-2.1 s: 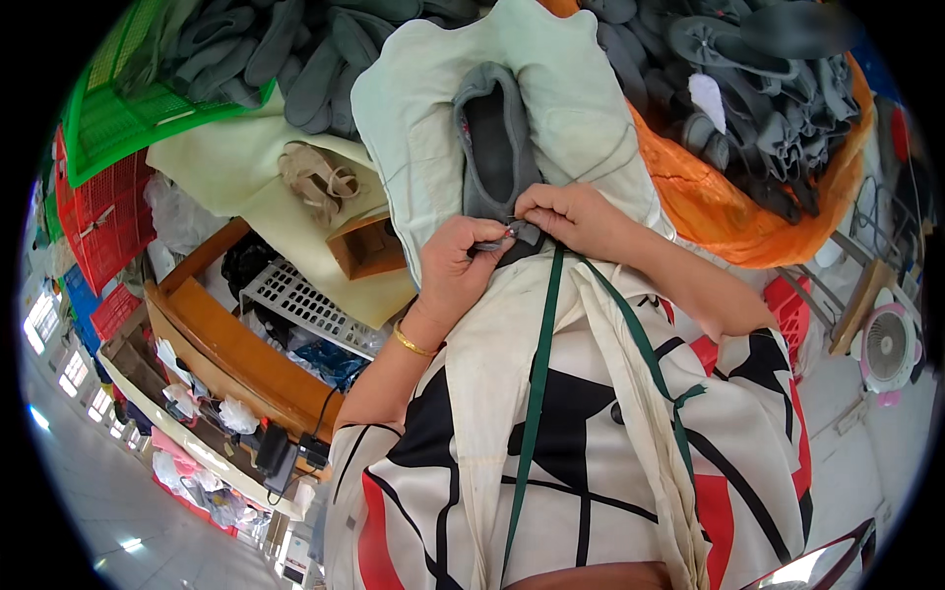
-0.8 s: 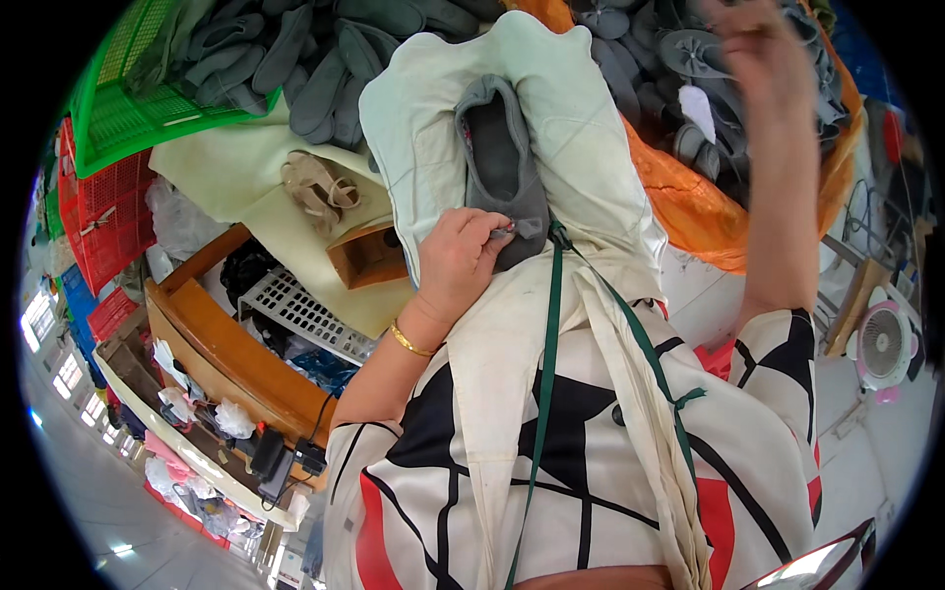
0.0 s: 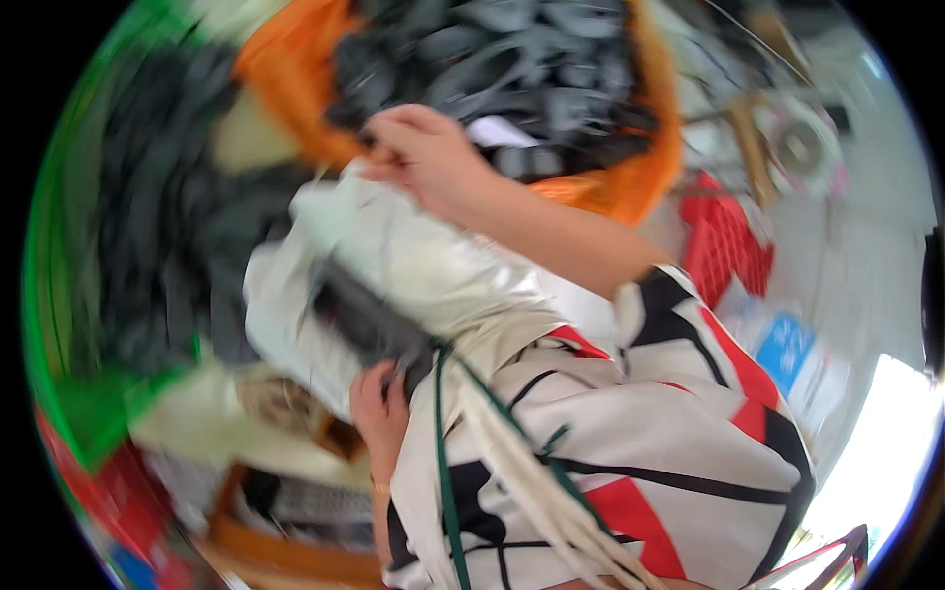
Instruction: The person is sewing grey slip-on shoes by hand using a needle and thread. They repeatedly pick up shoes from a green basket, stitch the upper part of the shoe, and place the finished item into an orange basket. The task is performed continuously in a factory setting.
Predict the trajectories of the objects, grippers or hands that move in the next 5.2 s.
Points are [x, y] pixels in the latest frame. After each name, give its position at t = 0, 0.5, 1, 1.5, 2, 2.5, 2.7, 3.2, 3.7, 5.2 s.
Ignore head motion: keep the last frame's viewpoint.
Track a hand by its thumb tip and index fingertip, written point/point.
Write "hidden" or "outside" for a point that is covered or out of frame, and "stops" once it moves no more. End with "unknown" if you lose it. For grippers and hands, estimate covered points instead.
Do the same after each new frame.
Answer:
grey slip-on shoe with bow: [369, 322] [354, 323] [350, 318] [366, 328] [367, 328] [367, 323] [366, 325] [359, 306] [361, 323] [371, 326]
left hand: [398, 375]/[393, 365] [378, 372]/[371, 364] [379, 371]/[367, 363] [406, 377]/[396, 378] [406, 375]/[395, 378] [417, 368]/[412, 364] [416, 356]/[414, 364] [414, 335]/[403, 337] [411, 363]/[402, 357] [408, 374]/[401, 365]
right hand: [378, 124]/[376, 128] [409, 46]/[410, 54] [350, 338]/[352, 338] [419, 356]/[417, 353] [428, 357]/[424, 356] [431, 354]/[418, 351] [427, 342]/[419, 342] [418, 317]/[415, 313] [400, 340]/[402, 334] [396, 285]/[378, 285]

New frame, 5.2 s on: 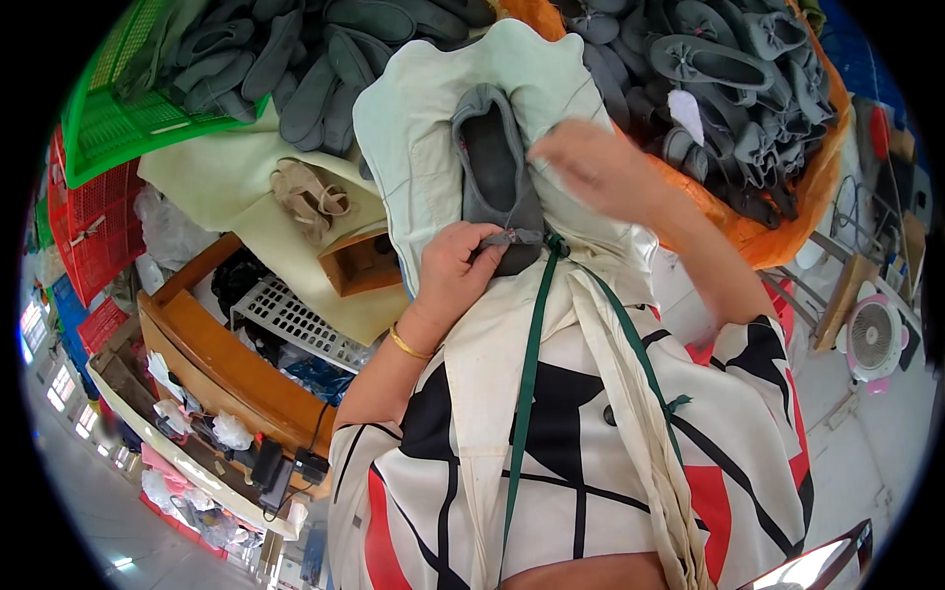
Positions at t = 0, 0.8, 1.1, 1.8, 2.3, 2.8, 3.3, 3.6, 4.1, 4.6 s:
grey slip-on shoe with bow: [496, 180] [494, 180] [484, 172] [494, 175] [497, 177] [375, 163] [436, 200] [424, 195] [428, 188] [429, 183]
sewing needle with grey thread: hidden [501, 132] [464, 162] [513, 136] [586, 172] [665, 117] [602, 111] [478, 121] [426, 158] hidden
left hand: [499, 249]/[500, 236] [497, 247]/[497, 237] [496, 246]/[497, 236] [496, 247]/[468, 234] [490, 242]/[460, 224] [294, 162]/[301, 130] [363, 121]/[364, 117] [388, 166]/[381, 166] [416, 179]/[398, 168] [411, 167]/[404, 167]
right hand: [565, 162]/[550, 148] [518, 163]/[522, 158] [480, 150]/[490, 169] [520, 89]/[516, 115] [560, 156]/[557, 156] [645, 99]/[649, 97] [608, 119]/[608, 109] [499, 131]/[494, 111] [439, 166]/[428, 151] [438, 179]/[442, 160]

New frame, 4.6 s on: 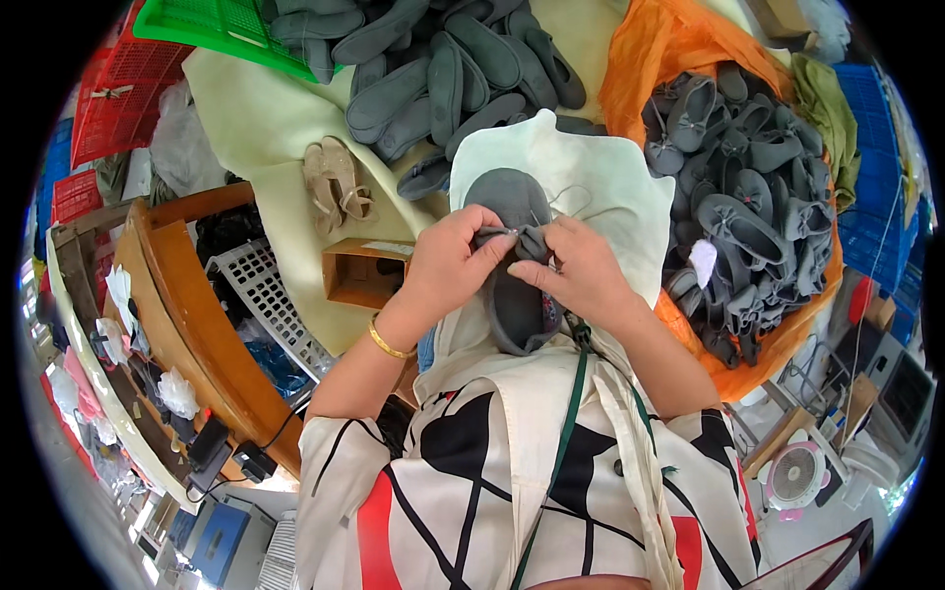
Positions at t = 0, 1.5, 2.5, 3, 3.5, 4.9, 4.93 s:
sewing needle with grey thread: hidden hidden [527, 244] [519, 236] [512, 230] [517, 221] [517, 220]
left hand: [507, 241]/[497, 235] [517, 245]/[515, 221] [507, 226]/[500, 227] [507, 223]/[498, 227] [502, 219]/[500, 226] stops
right hand: [526, 263]/[534, 247] [664, 310]/[662, 305] [540, 265]/[536, 258] [535, 255]/[532, 246] [525, 250]/[530, 245] [528, 225]/[533, 218] [531, 223]/[535, 219]

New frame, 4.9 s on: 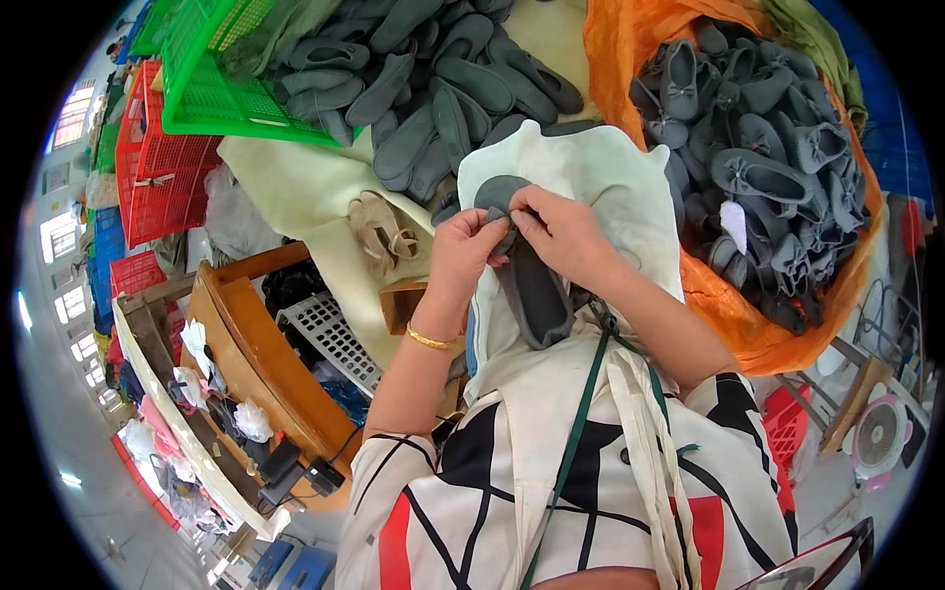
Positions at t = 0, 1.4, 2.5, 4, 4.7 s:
grey slip-on shoe with bow: [526, 265] [531, 266] [553, 320] [556, 295] [559, 309]
left hand: [503, 220]/[506, 223] [515, 243]/[509, 217] [551, 271]/[564, 261] [568, 266]/[558, 276] [568, 263]/[563, 271]
right hand: [520, 217]/[524, 213] [551, 183]/[560, 180] [611, 255]/[606, 283] [641, 294]/[643, 288] [591, 257]/[591, 254]

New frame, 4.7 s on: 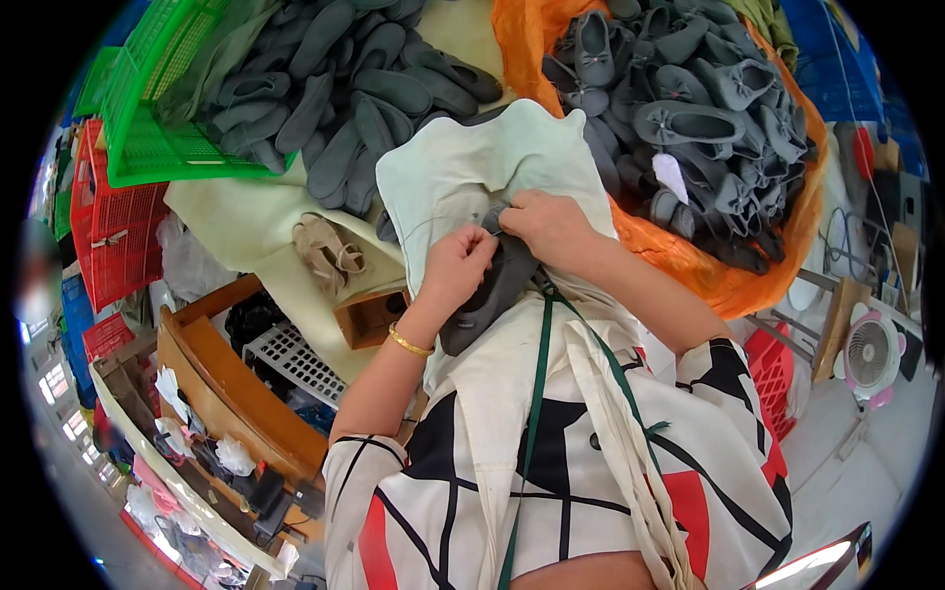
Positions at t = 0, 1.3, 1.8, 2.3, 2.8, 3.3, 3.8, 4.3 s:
sewing needle with grey thread: hidden [654, 153] [600, 186] [520, 237] [581, 187] [630, 148] [666, 120] [682, 113]
left hand: [495, 240]/[492, 249] [501, 234]/[491, 229] [496, 230]/[485, 223] [514, 225]/[511, 244] [497, 239]/[494, 239] [494, 230]/[497, 231] [493, 230]/[490, 231] [494, 226]/[483, 232]
right hand: [516, 229]/[516, 226] [692, 135]/[689, 141] [687, 148]/[688, 140] [527, 254]/[533, 247] [520, 222]/[517, 219] [500, 218]/[501, 215] [703, 119]/[699, 124] [722, 121]/[725, 134]

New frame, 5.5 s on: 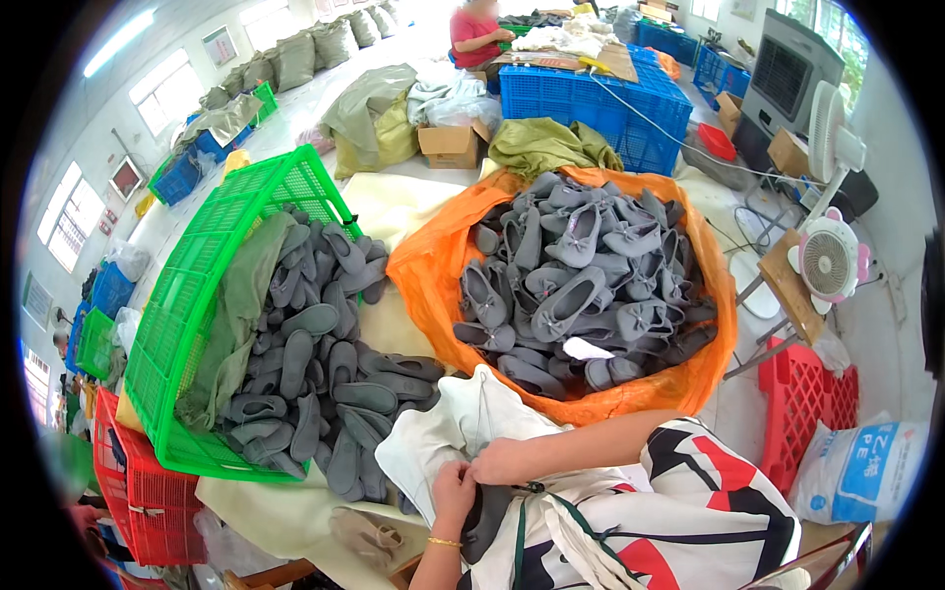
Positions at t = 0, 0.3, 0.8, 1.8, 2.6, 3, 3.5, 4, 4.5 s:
grey slip-on shoe with bow: [489, 510] [485, 500] [491, 500] [492, 504] [494, 502] [489, 491] stops
small dark thread snips: hidden hidden [535, 476] [477, 459] [472, 458] hidden hidden hidden hidden
left hand: [473, 469]/[468, 470] [471, 466]/[467, 469] [470, 464]/[471, 468] [470, 464]/[474, 469] [473, 465]/[478, 470] [466, 460]/[469, 463] [485, 459]/[488, 462] [481, 477]/[482, 477] [503, 489]/[495, 491]
right hand: [494, 480]/[494, 473] [516, 514]/[525, 490] [552, 477]/[545, 470] [485, 461]/[491, 450] [482, 463]/[492, 448] [502, 467]/[504, 459] [511, 429]/[517, 430] [642, 265]/[636, 268] [584, 323]/[578, 322]

